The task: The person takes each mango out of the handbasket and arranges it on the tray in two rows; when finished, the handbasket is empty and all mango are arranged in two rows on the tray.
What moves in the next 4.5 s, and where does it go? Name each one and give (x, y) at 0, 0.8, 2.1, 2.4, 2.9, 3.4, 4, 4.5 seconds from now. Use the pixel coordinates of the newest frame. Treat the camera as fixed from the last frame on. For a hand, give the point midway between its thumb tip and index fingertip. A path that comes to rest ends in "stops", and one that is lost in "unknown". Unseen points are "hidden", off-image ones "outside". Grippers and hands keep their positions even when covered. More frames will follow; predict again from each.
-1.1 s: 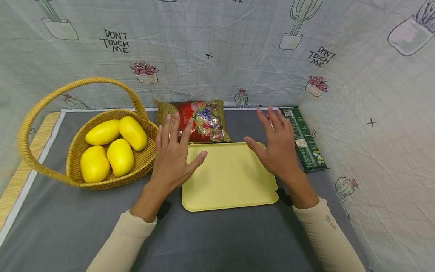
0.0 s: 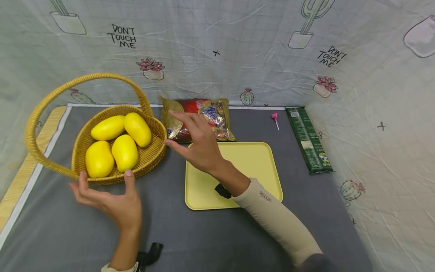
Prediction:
yellow mango: (138, 129) (137, 127) (134, 127) (143, 127) (179, 137) (202, 146) (207, 150) (211, 150)
right hand: (165, 128) (130, 127) (131, 126) (140, 127) (176, 137) (200, 147) (205, 151) (167, 144)

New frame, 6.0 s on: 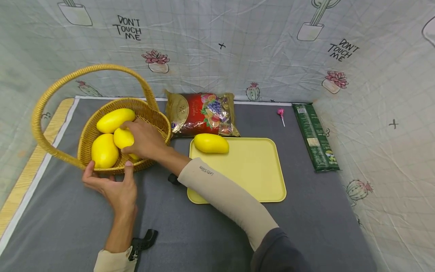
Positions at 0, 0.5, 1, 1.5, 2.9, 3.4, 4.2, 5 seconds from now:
yellow mango: (126, 143) (129, 130) (144, 128) (185, 136) (248, 146) stops
right hand: (118, 139) (122, 130) (140, 130) (183, 139) (241, 144) (201, 134) (130, 128) (108, 122)

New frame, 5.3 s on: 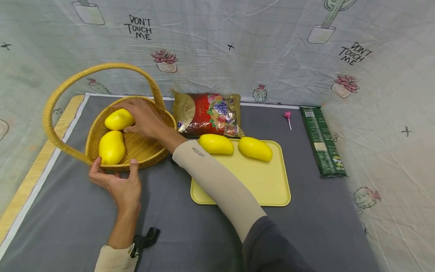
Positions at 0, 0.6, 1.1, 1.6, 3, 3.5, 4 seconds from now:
yellow mango: (120, 119) (119, 121) (122, 121) (127, 122) (179, 142) (204, 161) (214, 171)
right hand: (116, 119) (115, 120) (119, 119) (124, 121) (175, 142) (201, 161) (210, 170)

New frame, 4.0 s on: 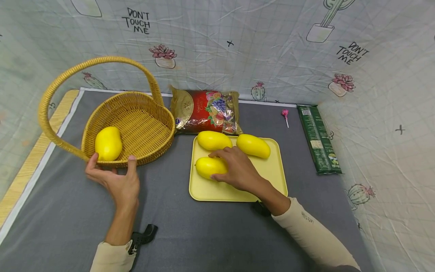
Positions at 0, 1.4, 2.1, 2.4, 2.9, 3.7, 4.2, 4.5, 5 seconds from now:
yellow mango: (109, 144) (109, 144) (109, 143) (108, 144) (109, 143) (123, 131) (146, 133) (166, 141) (202, 151)
right hand: (209, 167) (131, 137) (102, 134) (97, 137) (97, 138) (112, 130) (138, 136) (160, 144) (201, 155)

